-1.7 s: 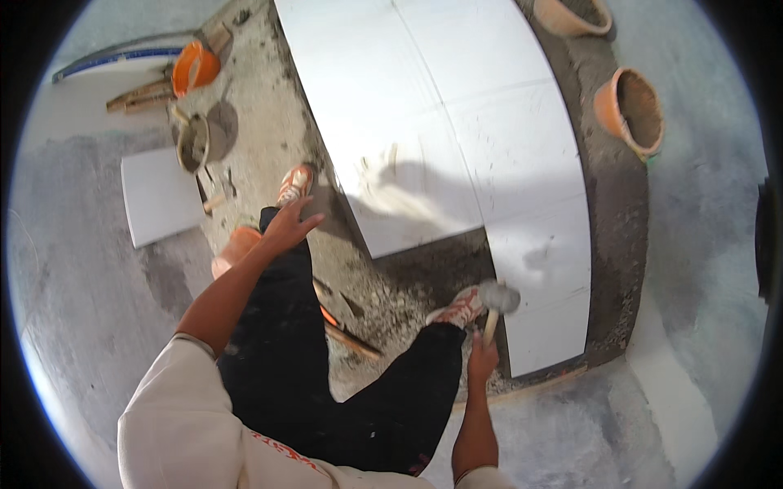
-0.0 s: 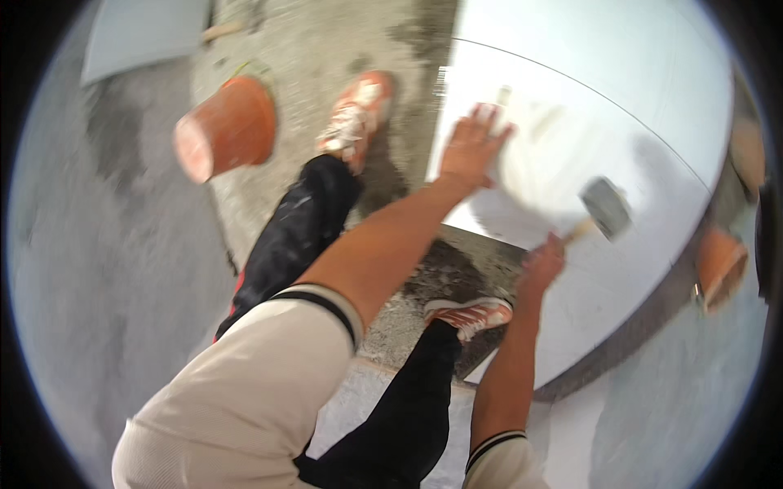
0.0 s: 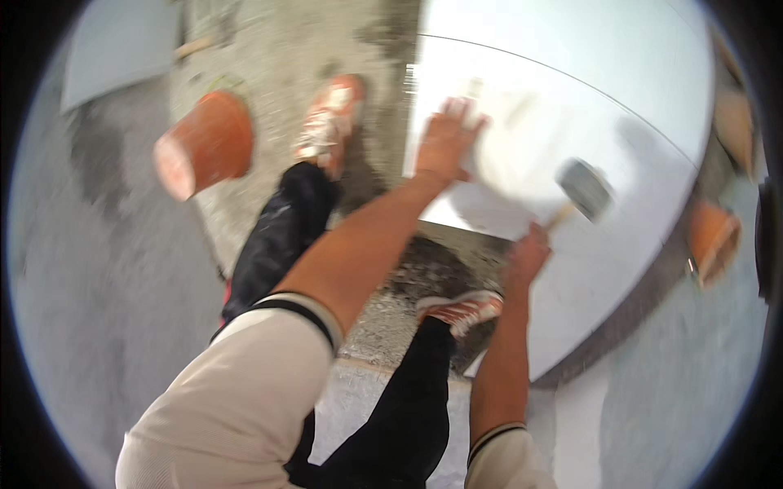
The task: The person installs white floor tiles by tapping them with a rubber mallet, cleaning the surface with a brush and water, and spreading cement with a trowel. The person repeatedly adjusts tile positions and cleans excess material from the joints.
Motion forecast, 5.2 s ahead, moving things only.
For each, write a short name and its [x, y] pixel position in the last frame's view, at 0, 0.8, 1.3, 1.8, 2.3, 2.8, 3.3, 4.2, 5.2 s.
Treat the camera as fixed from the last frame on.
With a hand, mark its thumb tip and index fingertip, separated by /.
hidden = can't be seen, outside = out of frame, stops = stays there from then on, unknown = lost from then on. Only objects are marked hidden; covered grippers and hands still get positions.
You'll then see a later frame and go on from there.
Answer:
rubber mallet with wooden handle: [577, 197] [585, 185] [567, 175] [563, 153] [552, 131] [535, 184] [546, 75] [557, 37] [525, 232]
small white tile spacer piece: [410, 77] [410, 77] [410, 77] hidden hidden hidden [415, 2] outside [380, 63]
left hand: [469, 177]/[486, 117] [490, 188]/[518, 127] [490, 190]/[517, 126] unknown
right hand: [535, 220]/[530, 231] [544, 201]/[536, 208] [535, 201]/[529, 207] [532, 187]/[528, 193] [526, 173]/[521, 179] [505, 215]/[502, 221] [542, 129]/[548, 136] [553, 83]/[561, 92] [488, 266]/[482, 272]

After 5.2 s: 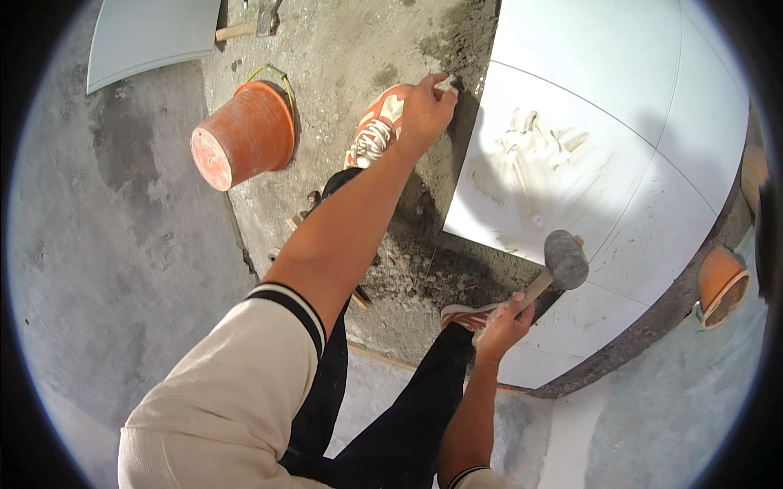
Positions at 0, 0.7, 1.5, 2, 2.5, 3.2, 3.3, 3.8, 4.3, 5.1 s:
rubber mallet with wooden handle: [558, 268] [417, 231] [150, 177] [149, 148] [202, 115] [241, 135] [250, 138] [236, 133] [250, 143] [270, 155]
steel trowel with wooden handle: [353, 244] [353, 244] [353, 244] [342, 228] [333, 215] [485, 117] [499, 64] [489, 52] [462, 151] [426, 283]
small white tile spacer piece: [445, 83] outside outside hidden hidden hidden hidden hidden hidden hidden
left hand: [450, 93]/[439, 80] [457, 275]/[455, 266] [156, 155]/[172, 155] [174, 118]/[194, 114] [259, 110]/[270, 109] [278, 136]/[299, 132] [284, 140]/[307, 137] [277, 137]/[298, 133] [293, 152]/[311, 146] [315, 175]/[330, 165]
right hand: [521, 294]/[514, 298] [448, 302]/[443, 295] unknown

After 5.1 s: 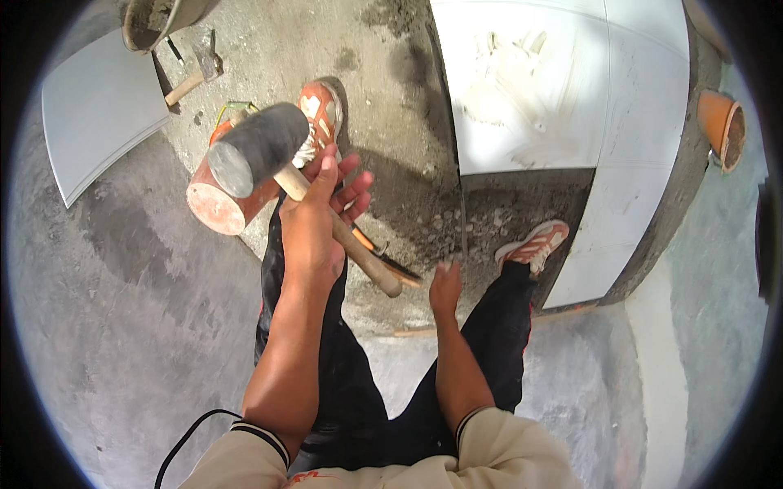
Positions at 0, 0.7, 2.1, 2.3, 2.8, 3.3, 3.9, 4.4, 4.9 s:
rubber mallet with wooden handle: [275, 165] [256, 169] [185, 114] [203, 120] [309, 204] [335, 235] [329, 230] [325, 226] [322, 223]
steel trowel with wooden handle: [462, 235] [418, 17] [446, 48] [438, 30] [455, 163] [413, 173] [431, 151] [423, 158] [523, 262]
left hand: [327, 161]/[334, 151] [302, 156]/[313, 148] [207, 104]/[225, 96] [230, 111]/[246, 104] [354, 220]/[360, 207] [371, 255]/[370, 243] unknown
right hand: [438, 261]/[452, 257] [402, 63]/[424, 55] [428, 97]/[453, 96] [421, 75]/[445, 76] [434, 203]/[452, 195] [412, 212]/[423, 206] [430, 183]/[441, 181] [418, 203]/[431, 201] [483, 271]/[495, 275]

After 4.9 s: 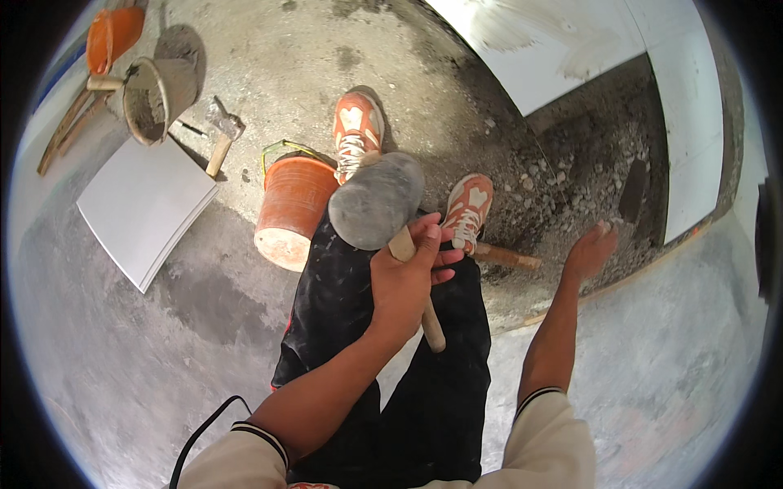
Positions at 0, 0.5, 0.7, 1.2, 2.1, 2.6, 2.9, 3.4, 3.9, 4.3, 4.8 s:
rubber mallet with wooden handle: [387, 218] [385, 217] [379, 215] [373, 215] [379, 209] [360, 201] [351, 194] [354, 198] [370, 199] [348, 175] [322, 165]
steel trowel with wooden handle: [631, 196] [448, 82] [457, 84] [450, 57] [531, 124] [405, 35] [406, 32] [416, 26] [562, 199] outside outside
left hand: [434, 226]/[437, 219] [427, 221]/[434, 214] [422, 218]/[430, 214] [419, 216]/[427, 212] [421, 214]/[429, 208] [402, 197]/[417, 193] [394, 192]/[410, 188] [399, 198]/[411, 194] [412, 205]/[421, 200] [379, 168]/[399, 166] [330, 146]/[353, 138]
right hand: [594, 219]/[608, 220] [466, 122]/[478, 115] [474, 116]/[484, 111] [467, 87]/[483, 83] [540, 172]/[537, 172] [425, 69]/[444, 64] [432, 61]/[448, 58] [427, 62]/[447, 53] [573, 211]/[557, 210] [436, 50]/[457, 33] outside

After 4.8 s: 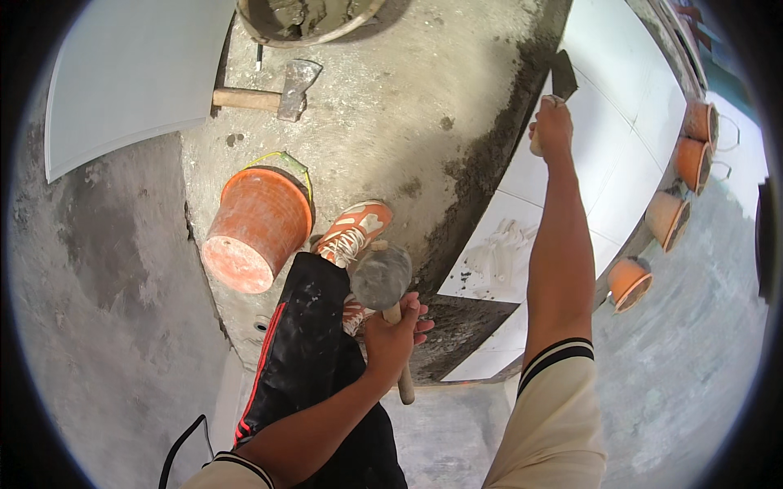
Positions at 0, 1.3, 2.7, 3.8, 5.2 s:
rubber mallet with wooden handle: [384, 289] [379, 303] [378, 299] [371, 308] [385, 282]
steel trowel with wooden handle: [563, 78] [495, 198] [463, 164] [439, 305] [499, 117]
left hand: [417, 304]/[417, 298] [412, 316]/[413, 310] [412, 317]/[409, 310] [397, 328]/[389, 319] [419, 296]/[422, 296]
right hand: [545, 96]/[540, 105] [474, 217]/[479, 218] [456, 199]/[459, 198] [419, 332]/[422, 329] [486, 148]/[496, 151]

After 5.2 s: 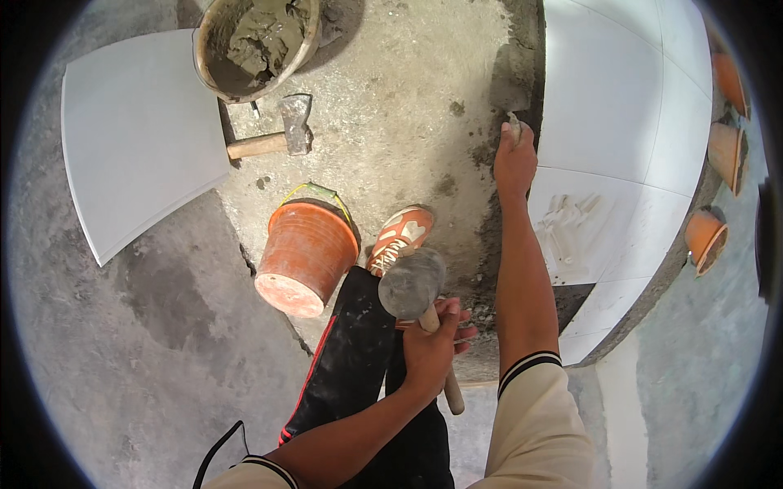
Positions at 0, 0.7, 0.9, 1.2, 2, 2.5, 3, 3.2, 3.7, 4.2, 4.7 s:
rubber mallet with wooden handle: [418, 296] [428, 292] [425, 287] [408, 292] [421, 318] [412, 305] [412, 315] [413, 323] [411, 322] [417, 311] [418, 313]
steel trowel with wooden handle: [511, 84] [523, 21] [522, 39] [511, 153] [554, 221] [543, 29] [531, 173] [518, 227] [511, 282] [573, 42] [546, 165]
left hand: [456, 307]/[462, 305] [468, 299]/[469, 298] [464, 295]/[464, 294] [452, 303]/[450, 297] [454, 329]/[456, 324] [447, 311]/[451, 308] [448, 322]/[451, 317] [449, 332]/[450, 326] [446, 333]/[448, 326] [455, 317]/[459, 315] [458, 322]/[459, 317]
right hand: [509, 124]/[523, 123] [517, 57]/[532, 62] [510, 80]/[527, 82] [494, 206]/[509, 200] [530, 260]/[529, 258] [524, 48]/[524, 64] [502, 197]/[513, 200] [490, 251]/[503, 250] [491, 313]/[502, 306] [579, 80]/[587, 75] [563, 208]/[571, 197]

